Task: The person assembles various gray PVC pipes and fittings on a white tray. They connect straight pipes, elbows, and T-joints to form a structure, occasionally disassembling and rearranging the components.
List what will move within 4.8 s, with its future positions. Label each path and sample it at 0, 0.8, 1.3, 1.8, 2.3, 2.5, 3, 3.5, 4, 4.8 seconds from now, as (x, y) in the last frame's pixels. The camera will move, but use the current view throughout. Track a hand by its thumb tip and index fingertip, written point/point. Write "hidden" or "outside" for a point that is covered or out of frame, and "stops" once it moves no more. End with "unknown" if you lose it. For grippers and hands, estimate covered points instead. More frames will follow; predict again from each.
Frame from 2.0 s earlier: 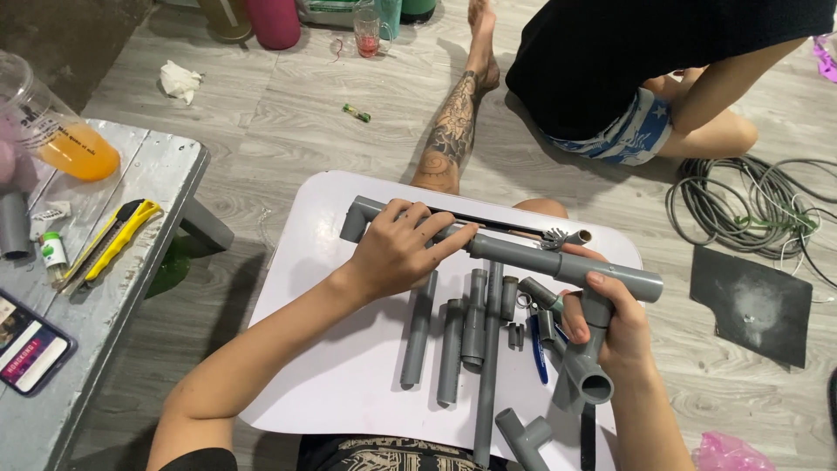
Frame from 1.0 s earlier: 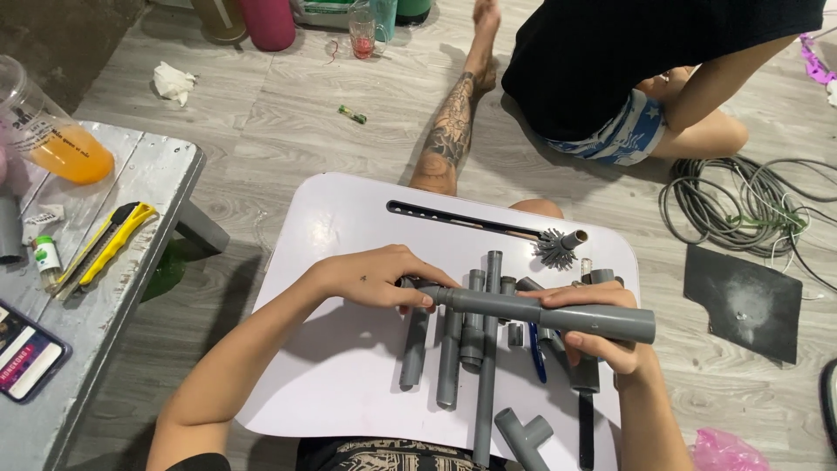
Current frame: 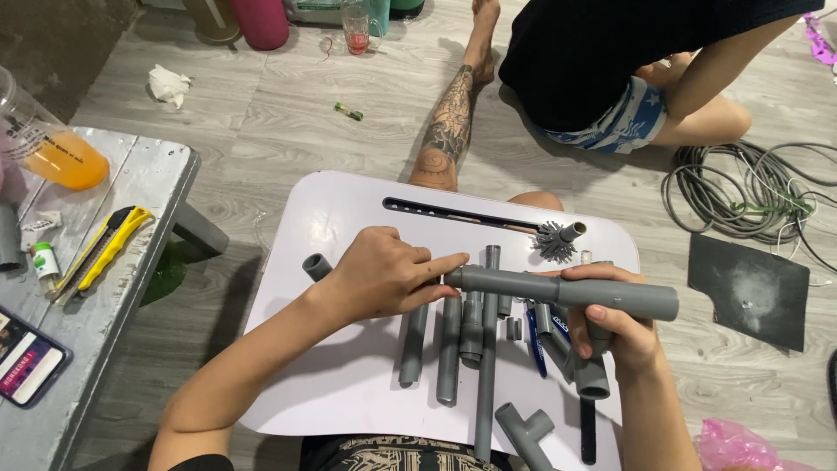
large gray PVC T-joint: (591, 375) (583, 369) (581, 364) (576, 364) (564, 378) (559, 384) (576, 399) (578, 400) (581, 399) (593, 402)
gray PVC T-joint with short branch pipe: (615, 300) (601, 274) (601, 268) (591, 270) (564, 277) (549, 286) (538, 298) (533, 297) (542, 292) (535, 298)
short gray PVC pipe: (504, 283) (506, 266) (505, 251) (499, 254) (473, 273) (464, 287) (464, 317) (461, 322) (470, 312) (469, 317)
slim gray PVC T-joint with pipe stubs: (397, 273) (403, 268) (400, 234) (406, 242) (397, 255) stops
gray PVC elbow: (318, 268) (326, 261) (325, 265) (325, 268) (337, 280) stops
left hand: (454, 287)/(469, 253) (446, 270)/(450, 255) (425, 240)/(412, 231) (421, 207)/(423, 210) (447, 282)/(464, 254) (466, 310)/(467, 288) (456, 378)/(456, 342) (465, 395)/(426, 353) (462, 369)/(438, 339) (475, 365)/(438, 347)
right hand: (593, 314)/(561, 274) (604, 276)/(560, 239) (597, 268)/(562, 233) (592, 266)/(554, 233) (562, 274)/(521, 248) (547, 281)/(506, 262) (533, 293)/(491, 292) (525, 293)/(484, 298) (537, 293)/(495, 287) (549, 271)/(546, 275)

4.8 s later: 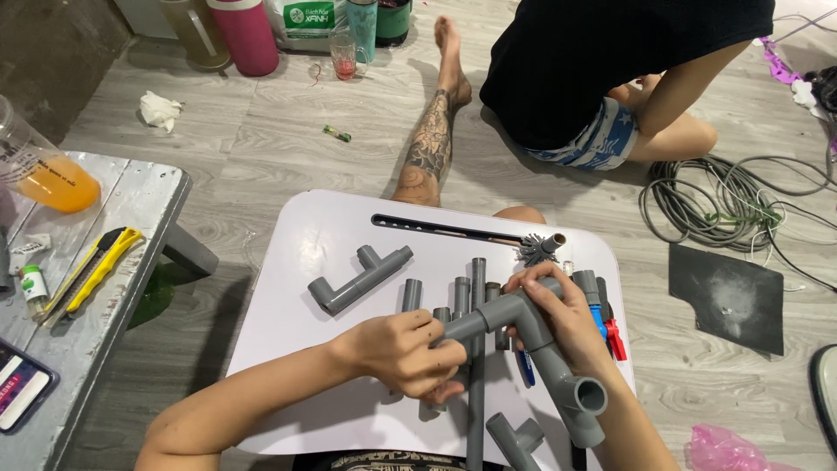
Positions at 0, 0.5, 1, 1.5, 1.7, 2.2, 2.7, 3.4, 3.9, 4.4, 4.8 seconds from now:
large gray PVC T-joint: (578, 408) (589, 401) (591, 403) (587, 405) (587, 400) (585, 404) (585, 414) (491, 176) (531, 310) (546, 343) (528, 347)
gray PVC T-joint with short branch pipe: (518, 309) (522, 306) (521, 308) (521, 308) (520, 307) (515, 314) (513, 319) (411, 166) (462, 224) (513, 248) (510, 253)
short gray PVC pipe: (455, 330) (459, 331) (460, 337) (459, 334) (460, 332) (457, 339) (455, 348) (380, 221) (403, 265) (435, 269) (432, 262)
left hand: (462, 375)/(427, 359) (466, 344)/(468, 349) (467, 394)/(444, 390) (468, 383)/(463, 353) (468, 378)/(462, 358) (473, 406)/(433, 371) (466, 403)/(418, 382) (399, 251)/(368, 266) (410, 296)/(385, 296) (426, 283)/(441, 289) (438, 278)/(418, 250)
right hand: (530, 283)/(528, 287) (525, 285)/(528, 284) (523, 286)/(526, 287) (524, 286)/(528, 285) (523, 284)/(527, 284) (517, 287)/(521, 291) (517, 295)/(520, 297) (586, 263)/(554, 256) (580, 273)/(513, 258) (540, 298)/(510, 270) (523, 305)/(503, 272)

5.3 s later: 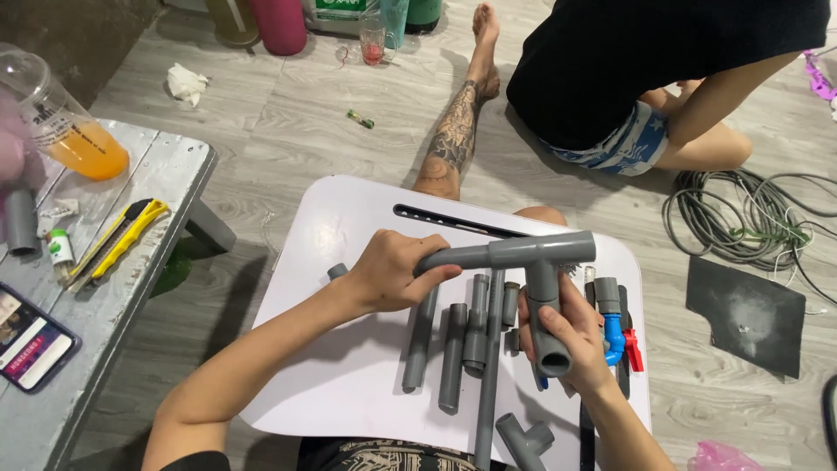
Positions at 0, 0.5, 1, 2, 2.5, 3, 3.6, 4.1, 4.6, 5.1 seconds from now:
large gray PVC T-joint: (551, 351) (556, 366) (568, 357) (573, 329) (565, 329) (557, 338) (534, 395) (534, 423) (501, 409) (557, 306)
gray PVC T-joint with short branch pipe: (541, 253) (540, 311) (577, 271) (593, 244) (581, 244) (554, 249) (470, 322) (435, 391) (424, 406) (408, 254)
short gray PVC pipe: (455, 258) (441, 299) (473, 258) (426, 217) (434, 221) (435, 221) (453, 214) stops
left hand: (456, 267)/(443, 264) (446, 279)/(428, 319) (450, 264)/(449, 264) (402, 221)/(413, 202) (403, 224)/(414, 202) (414, 200)/(422, 191) (483, 371)/(491, 369) (486, 384)/(469, 387) (476, 383)/(458, 386) (442, 266)/(442, 247)
right hand: (544, 312)/(534, 262) (549, 355)/(540, 308) (572, 320)/(561, 276) (583, 294)/(580, 255) (575, 292)/(571, 256) (559, 297)/(553, 260) (505, 375)/(477, 351) (489, 404)/(483, 405) (478, 419)/(460, 388) (534, 298)/(534, 277)

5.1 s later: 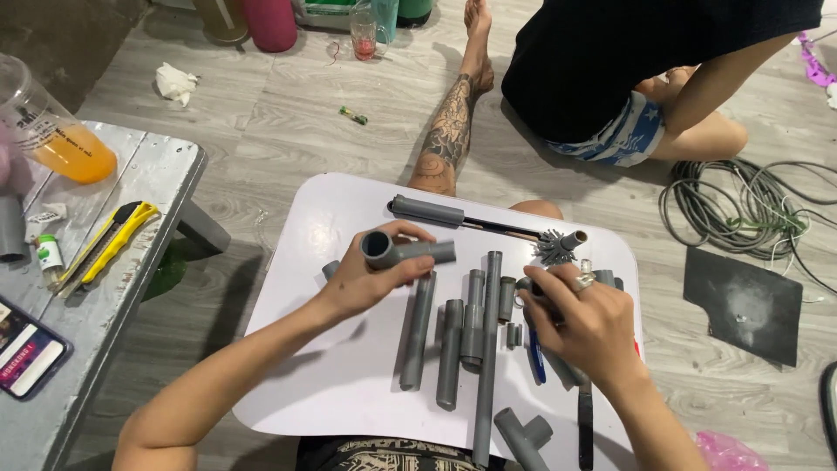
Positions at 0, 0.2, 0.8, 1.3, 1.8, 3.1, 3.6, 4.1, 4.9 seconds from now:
large gray PVC T-joint: (552, 301) (554, 291) (591, 294) (603, 291) (600, 287) (571, 275) (534, 303) (533, 285) (532, 291)
gray PVC T-joint with short branch pipe: (399, 251) (419, 221) (489, 188) (520, 220) (513, 221) (504, 218) stops
left hand: (434, 263)/(434, 244) (399, 213)/(435, 197) (514, 214)/(494, 150) (504, 234)/(523, 173) (499, 236)/(510, 180) (451, 203)/(435, 224) (488, 308)/(500, 290) (480, 288)/(477, 265) (485, 289)/(483, 288)
right hand: (528, 293)/(528, 272) (531, 290)/(533, 267) (590, 274)/(595, 263) (594, 270)/(596, 260) (586, 270)/(587, 258) (557, 285)/(584, 238) (497, 322)/(523, 281) (509, 307)/(556, 285) (520, 312)/(516, 321)

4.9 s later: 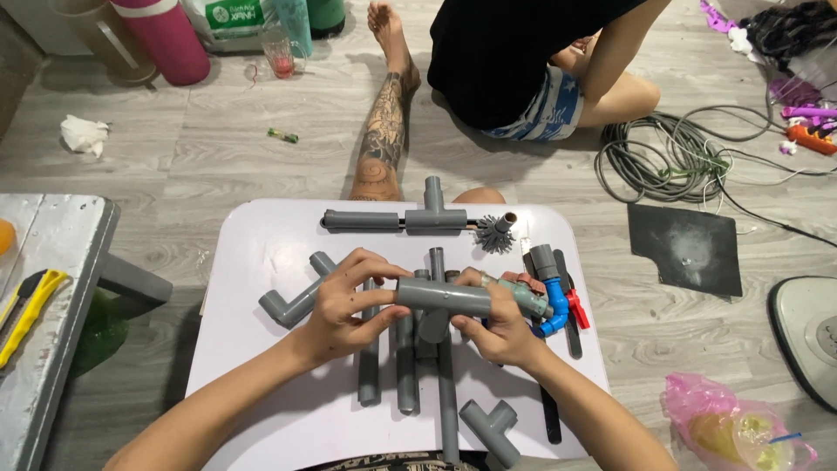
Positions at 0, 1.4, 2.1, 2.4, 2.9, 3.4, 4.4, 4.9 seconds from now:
large gray PVC T-joint: (442, 301) (294, 238) (288, 236) stops
slim gray PVC T-joint with pipe stubs: (322, 275) (322, 275) (322, 275) (339, 284) (340, 261) (388, 289) (350, 245) (345, 281)
gray PVC elbow: (280, 310) (280, 310) (280, 310) (326, 318) (392, 330) (459, 300) (488, 285) (475, 306)
left hand: (410, 303)/(409, 302) (299, 233)/(280, 213) (331, 246)/(313, 229) (344, 296)/(329, 282) (363, 253)/(367, 262) (404, 301)/(402, 282) (360, 249)/(340, 234) (359, 273)/(343, 264)
right hand: (454, 317)/(453, 326) (451, 321)/(439, 318) (456, 324)/(442, 321) (452, 323)/(440, 323) (444, 334)/(432, 321) (446, 315)/(442, 283) (466, 290)/(473, 266) (459, 304)/(470, 291)

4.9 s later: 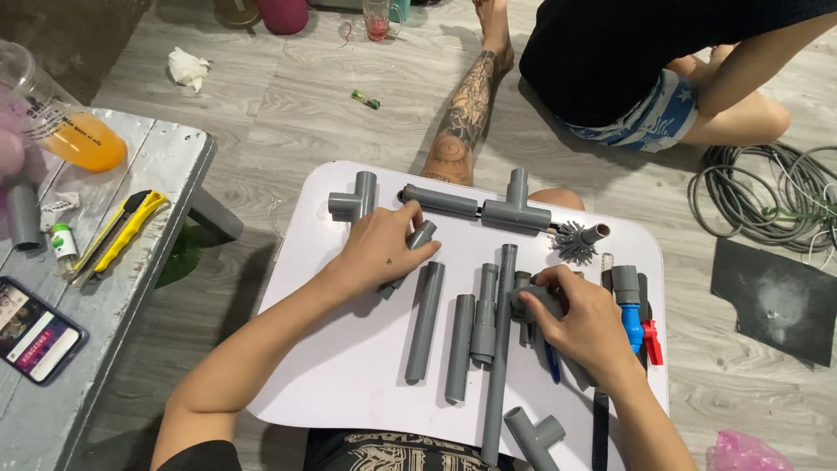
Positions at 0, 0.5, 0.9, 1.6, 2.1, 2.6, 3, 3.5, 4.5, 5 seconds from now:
white lap table: (462, 310) (462, 310) (462, 310) (466, 302) (465, 290) (472, 275) (472, 276) (466, 295) (447, 311) (451, 321)
slim gray PVC T-joint with pipe stubs: (409, 251) (414, 269) (404, 258) stops
left hand: (432, 246)/(416, 233) (435, 252)/(418, 226) (375, 215)/(388, 199) (270, 203)/(293, 204) (269, 202)/(286, 197) (293, 202)/(304, 196) (302, 205)/(309, 199) (296, 220)/(308, 209) (288, 247)/(286, 233) (305, 229)/(296, 196)
right hand: (528, 298)/(542, 287) (527, 306)/(526, 299) (557, 296)/(560, 278) (671, 326)/(660, 312) (667, 313)/(654, 299) (662, 300)/(649, 290) (663, 303)/(651, 292) (660, 321)/(651, 309) (652, 322)/(641, 312) (726, 305)/(736, 294)

